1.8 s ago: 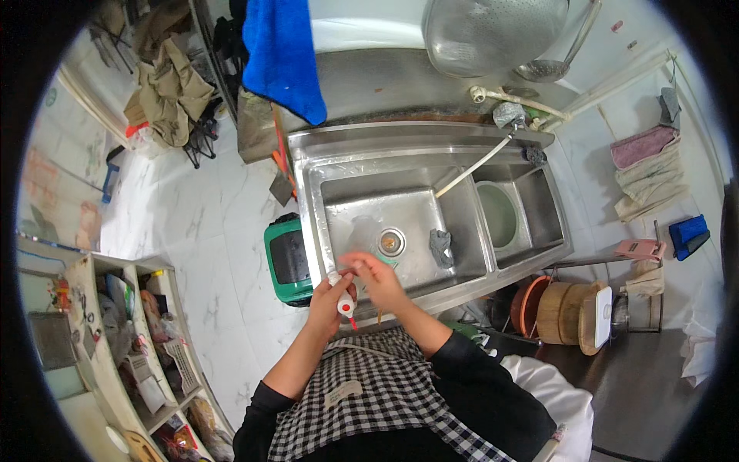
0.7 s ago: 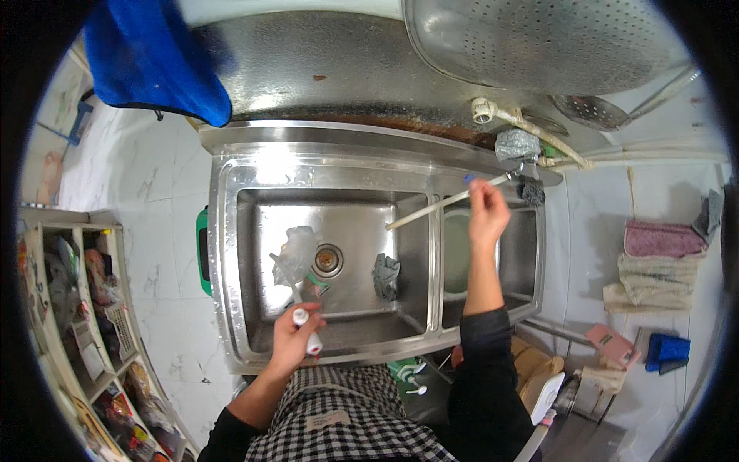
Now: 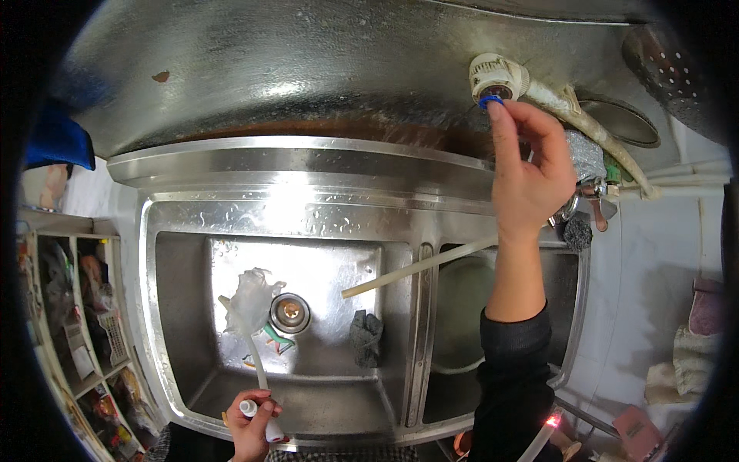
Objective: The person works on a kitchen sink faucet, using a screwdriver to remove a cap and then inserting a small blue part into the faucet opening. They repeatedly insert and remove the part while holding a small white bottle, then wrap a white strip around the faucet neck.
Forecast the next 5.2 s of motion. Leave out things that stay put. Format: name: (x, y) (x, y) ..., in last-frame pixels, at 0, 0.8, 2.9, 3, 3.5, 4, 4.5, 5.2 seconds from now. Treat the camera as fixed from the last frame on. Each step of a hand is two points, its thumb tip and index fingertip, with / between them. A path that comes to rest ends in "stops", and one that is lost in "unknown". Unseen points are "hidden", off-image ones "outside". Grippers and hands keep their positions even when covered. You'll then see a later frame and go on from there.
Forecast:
white plastic faucet with long spout: (261, 418) (268, 416) (272, 410) stops
small blue part: (491, 102) (500, 93) hidden hidden hidden (505, 93) hidden hidden
left hand: (267, 402)/(265, 394) (276, 402)/(272, 395) (279, 398)/(276, 390) (279, 397)/(276, 390) (279, 399)/(276, 391) (284, 397)/(281, 390) stops
right hand: (496, 108)/(509, 102) (501, 99)/(514, 104) (512, 91)/(528, 99) (513, 95)/(527, 102) (495, 125)/(505, 96) (496, 127)/(504, 94) (492, 126)/(507, 92) (486, 133)/(510, 93)

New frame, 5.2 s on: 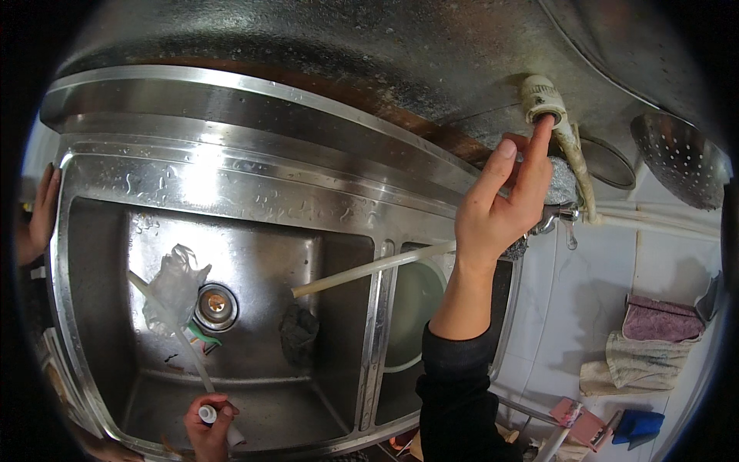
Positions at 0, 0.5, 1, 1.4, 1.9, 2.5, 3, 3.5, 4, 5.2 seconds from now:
right hand: (508, 144)/(547, 117) (509, 143)/(541, 120) (508, 138)/(542, 113) (537, 151)/(551, 143) (539, 111)/(555, 109) (534, 127)/(552, 118) (530, 139)/(546, 126) (543, 112)/(565, 113) (541, 120)/(552, 110) (544, 112)/(549, 108)

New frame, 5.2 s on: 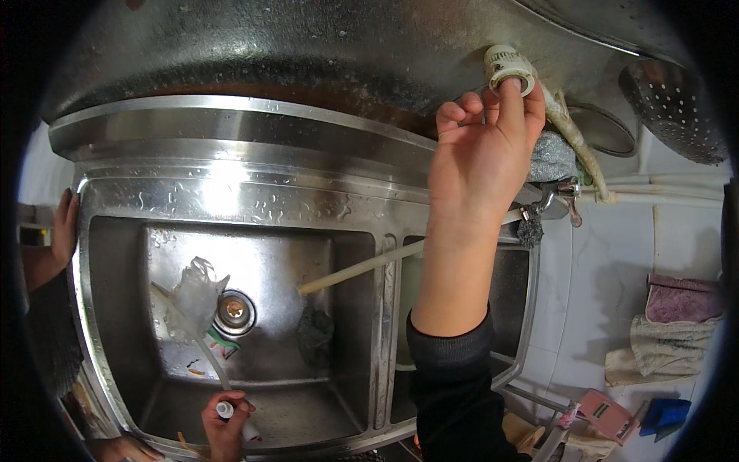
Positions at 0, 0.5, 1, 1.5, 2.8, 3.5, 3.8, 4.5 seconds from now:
white plastic faucet with long spout: (237, 420) (224, 425) (230, 417) (228, 413) (230, 413) (237, 415) (240, 417) (215, 416)
left hand: (243, 406)/(238, 397) (231, 411)/(228, 401) (245, 411)/(239, 400) (249, 410)/(243, 400) (245, 408)/(240, 398) (248, 401)/(244, 391) (252, 403)/(248, 393) (226, 404)/(226, 395)
right hand: (514, 83)/(525, 79) (480, 108)/(481, 99) (471, 86)/(445, 83) (481, 71)/(451, 85) (494, 81)/(503, 106) (490, 99)/(493, 113) (491, 108)/(492, 121) (495, 99)/(497, 121)

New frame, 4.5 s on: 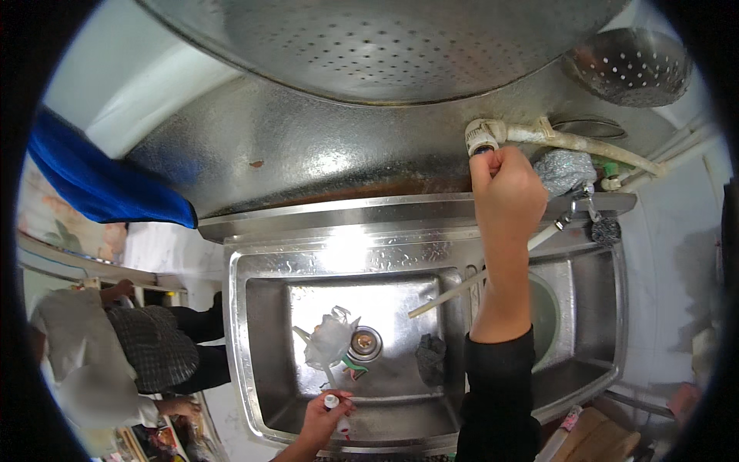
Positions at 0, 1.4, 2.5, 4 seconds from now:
right hand: (490, 154)/(497, 170) (527, 165)/(521, 165) (528, 156)/(521, 154) (506, 146)/(514, 146)

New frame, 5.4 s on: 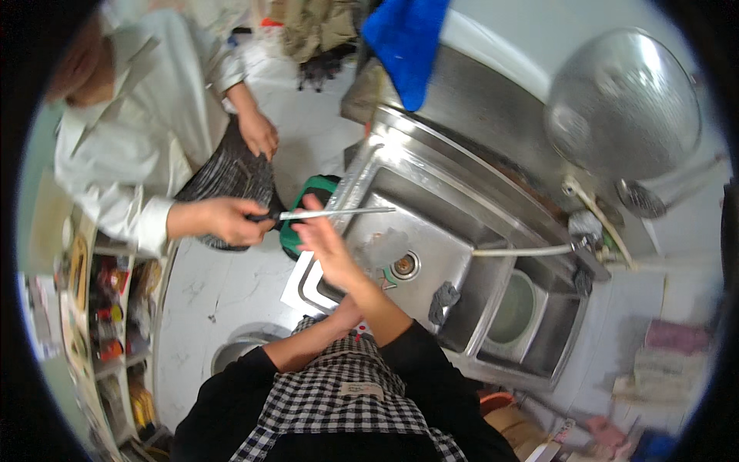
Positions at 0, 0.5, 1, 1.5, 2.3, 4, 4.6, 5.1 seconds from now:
white plastic faucet with long spout: (360, 327) (371, 306) (415, 327) (426, 308) (422, 306) (417, 308) stops
long screwdriver with black handle: (309, 215) (484, 268) (539, 254) (546, 244) stops
left hand: (378, 300)/(383, 295) (386, 303)/(389, 297) (424, 325)/(423, 319) (432, 306)/(434, 299) (429, 303)/(429, 297) (424, 305)/(424, 298) stops
right hand: (308, 231)/(312, 202) (484, 266)/(471, 262) (538, 254)/(550, 245) (544, 246)/(557, 237) (543, 244)/(556, 236) (548, 240)/(554, 231) stops

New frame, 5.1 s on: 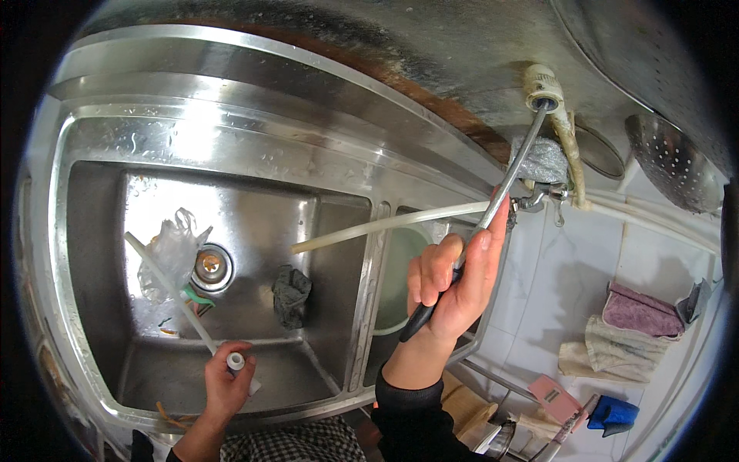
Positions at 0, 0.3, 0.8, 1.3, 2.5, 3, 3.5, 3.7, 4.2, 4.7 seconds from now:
white plastic faucet with long spout: (244, 372) (243, 371) (244, 370) (244, 369) (245, 369) (241, 373) (217, 382) (212, 389) (219, 399) (213, 399)
small blue part: (543, 104) (543, 104) (543, 104) (543, 104) (543, 104) (543, 104) (543, 104) (543, 104) (530, 103) (518, 103)
long screwdriver with black handle: (480, 230) (481, 235) (485, 229) (489, 233) (491, 225) (433, 256) (229, 360) (220, 363) (226, 372) (216, 373)
left hand: (250, 359)/(247, 349) (251, 359)/(247, 349) (251, 357)/(247, 346) (253, 356)/(249, 345) (253, 356)/(249, 347) (254, 359)/(248, 347) (221, 342)/(226, 352) (216, 350)/(222, 359) (224, 363)/(228, 366) (217, 364)/(221, 369)
right hand: (494, 239)/(500, 192) (493, 245)/(501, 200) (495, 239)/(500, 196) (492, 246)/(503, 204) (503, 236)/(506, 189) (413, 284)/(419, 246) (321, 289)/(308, 273) (515, 131)/(501, 114) (516, 98)/(509, 96) (510, 102)/(501, 103)

